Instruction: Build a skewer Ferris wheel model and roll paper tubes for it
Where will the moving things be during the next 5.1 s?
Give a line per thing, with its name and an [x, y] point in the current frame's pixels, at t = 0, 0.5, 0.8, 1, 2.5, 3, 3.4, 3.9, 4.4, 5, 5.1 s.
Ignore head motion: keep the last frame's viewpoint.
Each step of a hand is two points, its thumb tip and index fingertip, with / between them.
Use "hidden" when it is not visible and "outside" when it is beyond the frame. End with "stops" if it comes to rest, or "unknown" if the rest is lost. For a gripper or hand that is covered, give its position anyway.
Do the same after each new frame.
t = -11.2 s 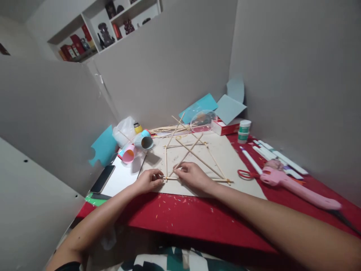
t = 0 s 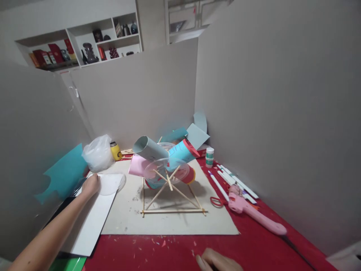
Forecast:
left hand: [101, 178]/[98, 179] [95, 181]/[91, 180] [87, 183]/[87, 185] [90, 180]/[89, 181] unknown

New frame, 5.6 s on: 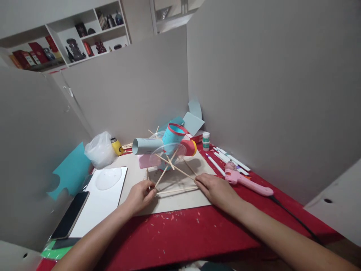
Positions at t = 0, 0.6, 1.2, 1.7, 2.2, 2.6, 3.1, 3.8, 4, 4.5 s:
wooden skewer stand: [173, 173] [172, 177] [174, 178] [174, 181] [167, 180] [166, 178] [165, 177] [168, 177] stops
wheel of colored paper tubes and clear lids: [168, 148] [166, 151] [168, 155] [178, 162] [178, 162] [178, 162] [178, 162] [178, 158] [180, 155] [199, 118]
left hand: [154, 191]/[156, 193] [153, 195]/[153, 199] [156, 200]/[154, 202] [156, 201]/[154, 203] [155, 203]/[155, 201] [151, 205]/[155, 201] [154, 197]/[155, 202] stops
right hand: [196, 180]/[196, 184] [196, 185]/[196, 188] [196, 190]/[197, 192] [168, 208]/[167, 201] [152, 191]/[157, 198] [153, 190]/[157, 198] [165, 197]/[164, 198] [181, 159]/[178, 159] [184, 157]/[181, 156] [205, 140]/[206, 132]

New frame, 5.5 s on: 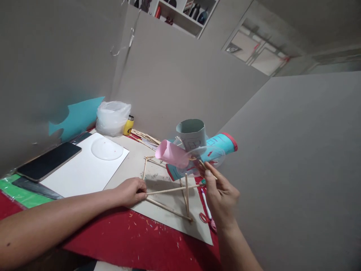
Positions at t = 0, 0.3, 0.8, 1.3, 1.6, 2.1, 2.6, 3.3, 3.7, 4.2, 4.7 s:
wheel of colored paper tubes and clear lids: [193, 152] [189, 158] [186, 162] [183, 162] [183, 162] [183, 162] [183, 162] [187, 164] [191, 164] [183, 161] [184, 163]
right hand: [205, 172]/[204, 162] [199, 176]/[198, 165] [192, 181]/[190, 169] [216, 197]/[215, 184] [204, 190]/[197, 187] [197, 184]/[187, 179] [209, 182]/[209, 187] [235, 168]/[228, 166] [256, 173]/[247, 162] [204, 183]/[203, 184] [206, 184]/[203, 178]

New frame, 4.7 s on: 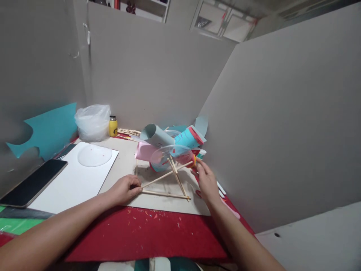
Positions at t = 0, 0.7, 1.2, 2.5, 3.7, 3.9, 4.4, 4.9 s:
left hand: [142, 189]/[139, 193] [142, 189]/[139, 193] [142, 189]/[139, 194] [143, 189]/[139, 194] [143, 189]/[139, 194] [143, 188]/[140, 193] [140, 193]/[143, 187] [138, 196]/[143, 191]
right hand: [195, 165]/[192, 160] [202, 167]/[201, 163] [203, 153]/[212, 134] [183, 176]/[180, 173] [174, 174]/[172, 173] [173, 174]/[171, 173] [177, 177]/[176, 172] [160, 205]/[158, 195]

